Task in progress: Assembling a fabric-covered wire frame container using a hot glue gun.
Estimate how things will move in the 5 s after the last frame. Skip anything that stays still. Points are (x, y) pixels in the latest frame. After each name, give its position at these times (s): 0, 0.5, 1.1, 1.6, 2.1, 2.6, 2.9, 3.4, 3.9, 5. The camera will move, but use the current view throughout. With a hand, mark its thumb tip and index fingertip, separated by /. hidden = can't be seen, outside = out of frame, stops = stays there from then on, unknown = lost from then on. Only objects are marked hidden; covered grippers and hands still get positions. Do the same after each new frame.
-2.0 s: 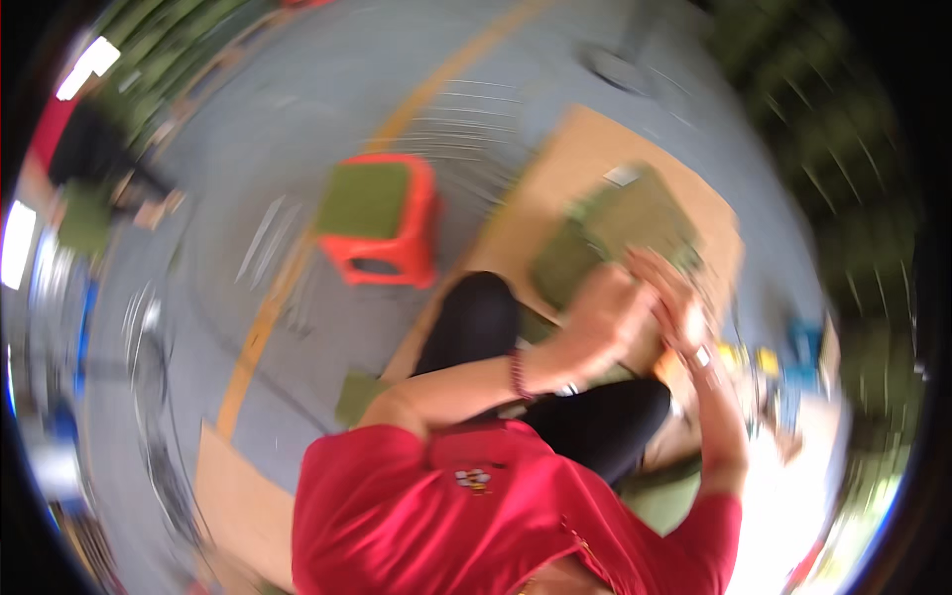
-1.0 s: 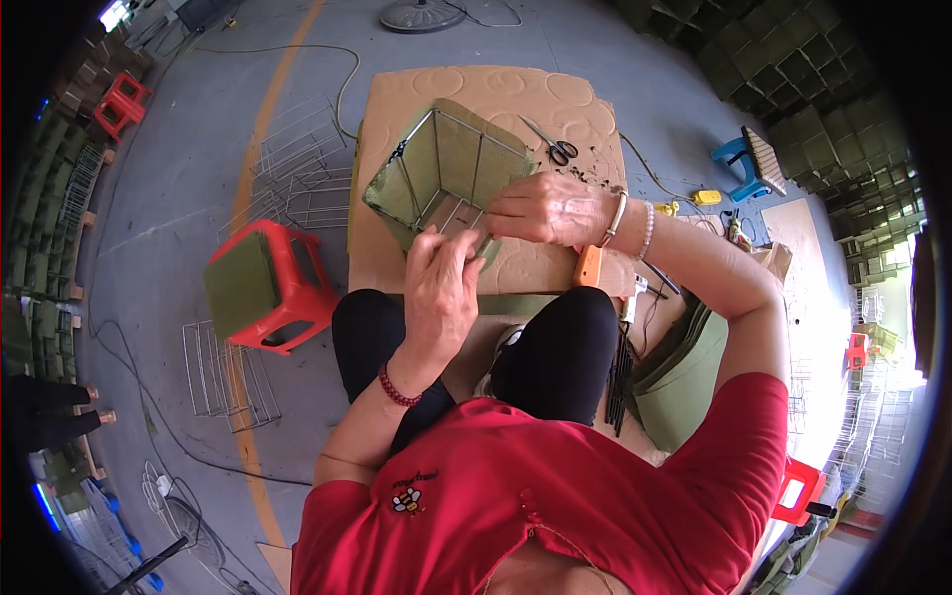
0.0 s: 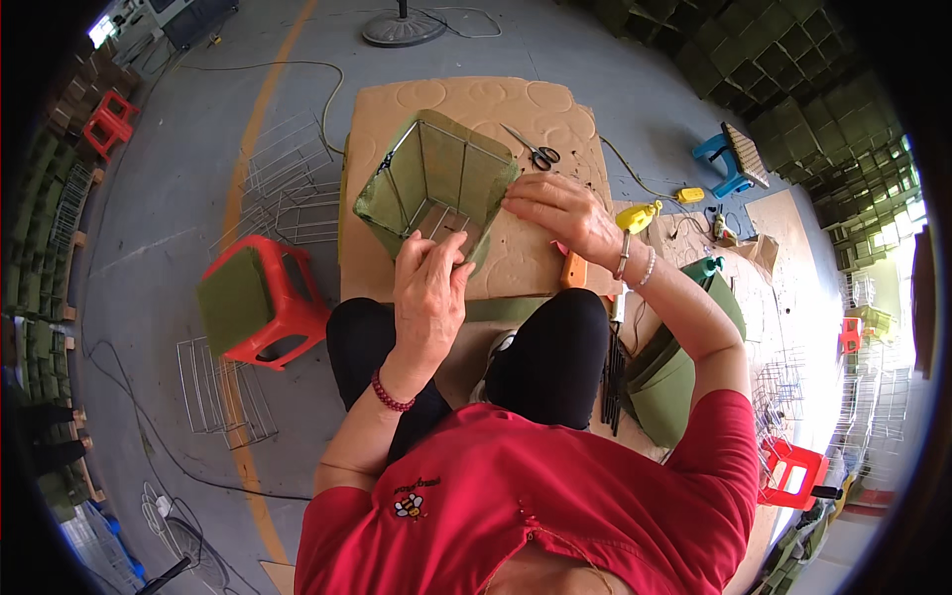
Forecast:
green fabric-covered wire container: (436, 186) (433, 187) (437, 187) (435, 199) (434, 188) (427, 195) (455, 179) stops
left hand: (466, 265)/(463, 234) (470, 269)/(473, 238) (475, 272)/(475, 235) (409, 250)/(407, 225) (450, 265)/(470, 226) (341, 181)/(342, 168) (374, 207)/(370, 190) (426, 217)/(414, 179) (452, 235)/(461, 194) (473, 217)/(480, 188)
right hand: (534, 224)/(510, 199) (514, 222)/(507, 212) (512, 230)/(503, 218) (513, 261)/(489, 231) (483, 274)/(473, 263) (461, 264)/(454, 244) (547, 190)/(529, 172) (498, 219)/(477, 190) (520, 226)/(492, 200) (498, 225)/(488, 210)

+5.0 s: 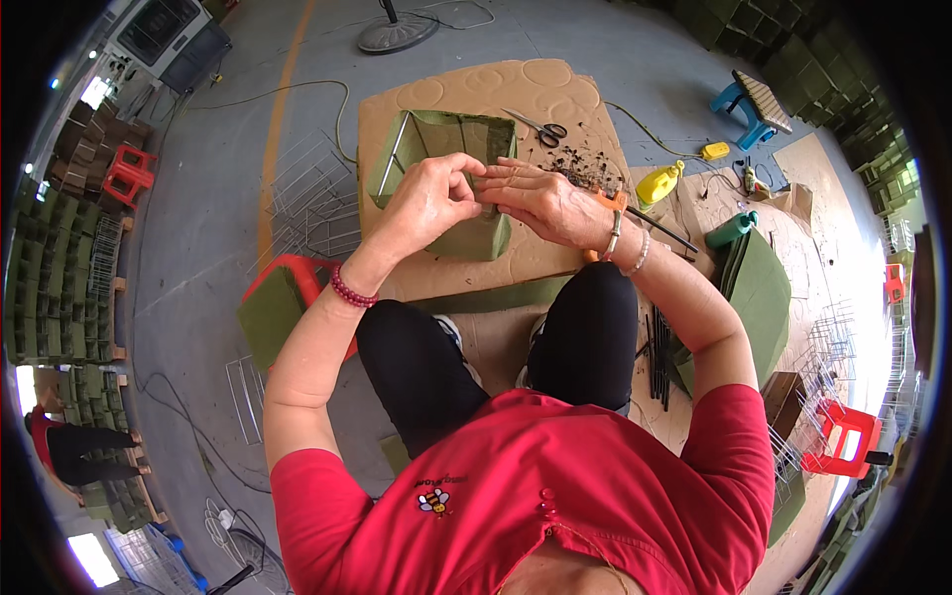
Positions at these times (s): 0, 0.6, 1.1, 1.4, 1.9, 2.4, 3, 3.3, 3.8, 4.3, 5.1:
left hand: (475, 206)/(479, 177) (439, 194)/(438, 184) (456, 215)/(465, 195) (459, 216)/(469, 195) (445, 227)/(459, 205) (454, 210)/(465, 182) (440, 223)/(449, 194) (444, 210)/(452, 184) (435, 220)/(442, 188) (435, 214)/(445, 178) (484, 234)/(495, 201)
right hand: (501, 210)/(488, 196) (501, 238)/(488, 214) (499, 234)/(491, 222) (483, 235)/(478, 216) (501, 217)/(495, 205) (481, 222)/(475, 200) (479, 222)/(476, 211) (483, 224)/(475, 211) (464, 231)/(446, 201) (472, 195)/(463, 188) (526, 156)/(531, 161)

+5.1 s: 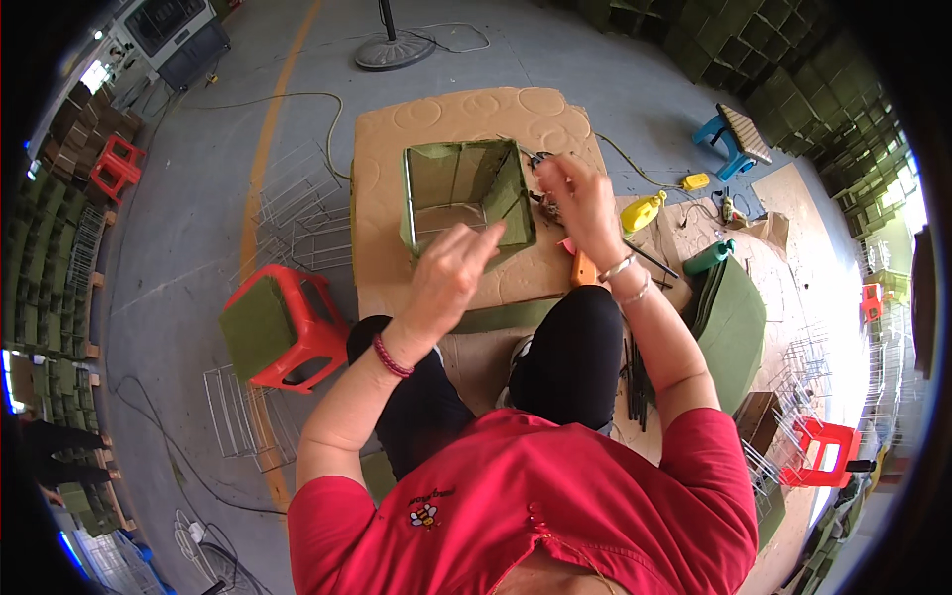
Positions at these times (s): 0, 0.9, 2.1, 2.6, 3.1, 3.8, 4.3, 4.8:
green fabric-covered wire container: (467, 201) (484, 234) (495, 230) (497, 232) (499, 237) (500, 228) (500, 237) (489, 252)
left hand: (488, 252)/(502, 221) (546, 292)/(560, 261) (549, 299)/(561, 269) (552, 305)/(565, 275) (549, 309)/(569, 278) (539, 307)/(560, 275) (545, 307)/(558, 282) (493, 267)/(496, 223)
right hand: (533, 179)/(536, 185) (543, 196)/(560, 203) (546, 172)/(565, 184) (552, 175)/(572, 189) (546, 181)/(551, 169) (555, 185)/(572, 170) (559, 254)/(586, 261) (549, 262)/(575, 280)

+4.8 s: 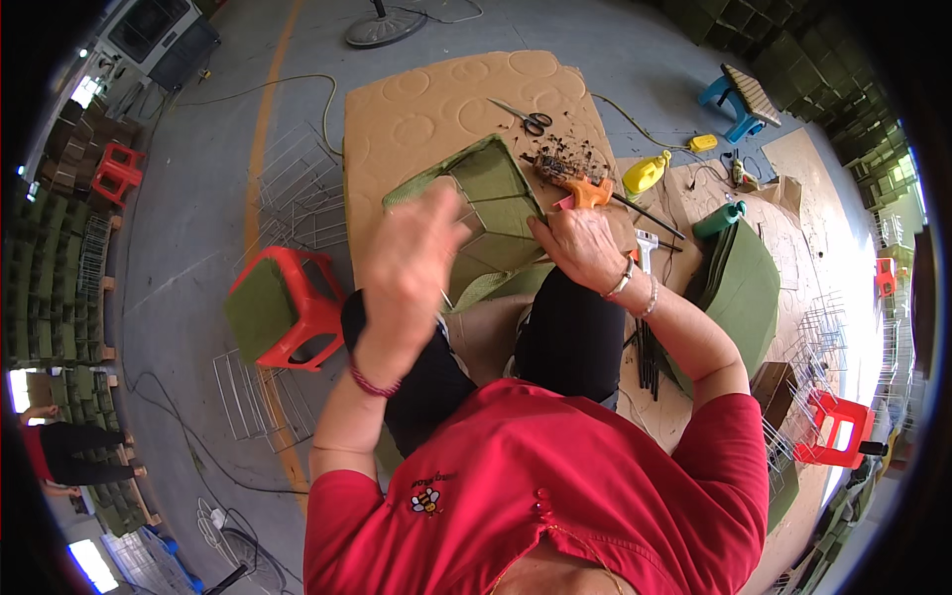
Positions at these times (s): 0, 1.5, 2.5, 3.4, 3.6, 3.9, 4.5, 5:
green fabric-covered wire container: (469, 219) (441, 167) (445, 173) (449, 191) (448, 193) (444, 197) (438, 205) (438, 205)
orange hot glue gun: (580, 187) (580, 187) (640, 201) (528, 339) (524, 344) (527, 349) (527, 356) (523, 360)
left hand: (463, 231)/(458, 185) (396, 156)/(384, 139) (415, 165)/(408, 144) (396, 189)/(395, 158) (389, 191)/(386, 165) (381, 198)/(374, 176) (370, 220)/(359, 187) (373, 217)/(356, 190)
right hand: (531, 226)/(561, 244) (572, 233)/(594, 226) (629, 263)/(619, 207) (536, 364)/(535, 339) (532, 363)/(539, 338) (539, 364)/(536, 339) (535, 370)/(531, 345) (534, 368)/(533, 354)

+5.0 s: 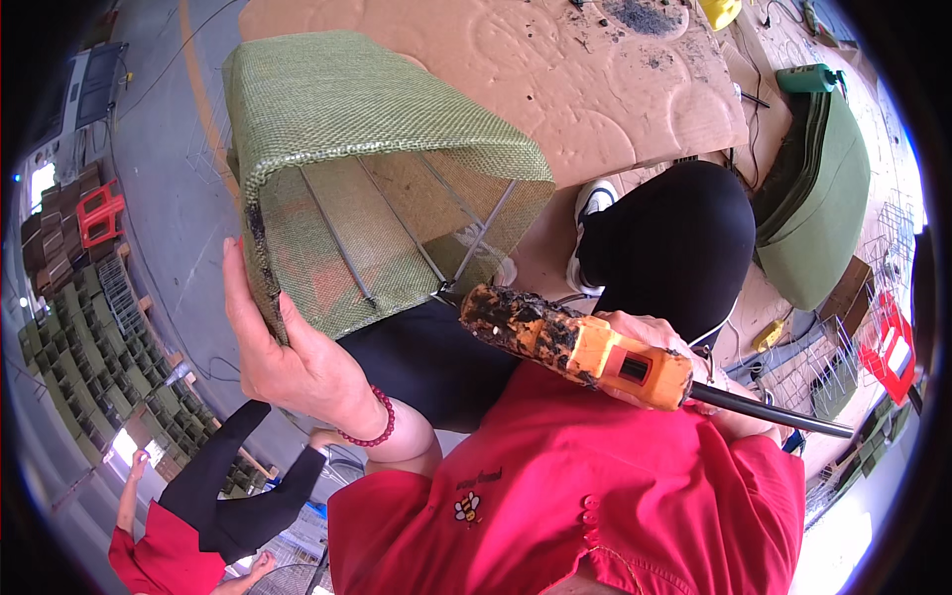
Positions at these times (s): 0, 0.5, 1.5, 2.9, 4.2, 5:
green fabric-covered wire container: (376, 176) (377, 179) (377, 175) (358, 172) stops
orange hot glue gun: (580, 348) (568, 356) (587, 348) (640, 295) (660, 274) (664, 276)
left hand: (273, 281)/(227, 249) (267, 286)/(226, 253) (267, 273)/(233, 237) (315, 245)/(241, 195) (333, 228)/(252, 181) (341, 220)/(285, 173)
right hand: (595, 382)/(593, 358) (587, 393)/(575, 348) (590, 385)/(591, 350) (630, 355)/(626, 315) (642, 325)/(641, 298) (643, 340)/(640, 314)

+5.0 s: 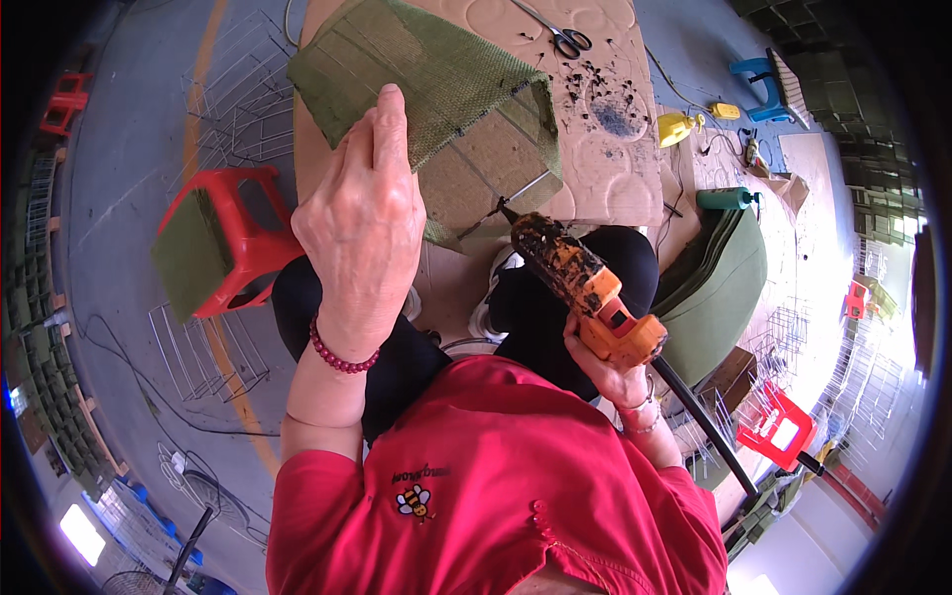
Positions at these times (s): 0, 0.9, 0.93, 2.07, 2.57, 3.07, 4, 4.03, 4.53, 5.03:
green fabric-covered wire container: (434, 119) (429, 118) (429, 118) (446, 105) (449, 103) (449, 102) (435, 87) (434, 87) (438, 85) (441, 80)
orange hot glue gun: (589, 290) (600, 278) (601, 278) (603, 273) (611, 263) (619, 257) (646, 238) (646, 237) (654, 232) (645, 244)
left hand: (386, 155)/(392, 91) (381, 151)/(385, 88) (382, 151)/(385, 88) (413, 116)/(428, 57) (421, 96)/(432, 53) (427, 100)/(443, 54) (519, 82)/(534, 67) (521, 82)/(538, 66) (526, 84)/(545, 69) (535, 76)/(549, 68)
right hand: (562, 346)/(560, 326) (570, 336)/(573, 310) (571, 332)/(574, 307) (573, 317)/(579, 301) (579, 305)/(585, 291) (587, 300)/(595, 283) (608, 280)/(626, 257) (609, 279)/(627, 256) (617, 272)/(636, 249) (613, 282)/(632, 257)

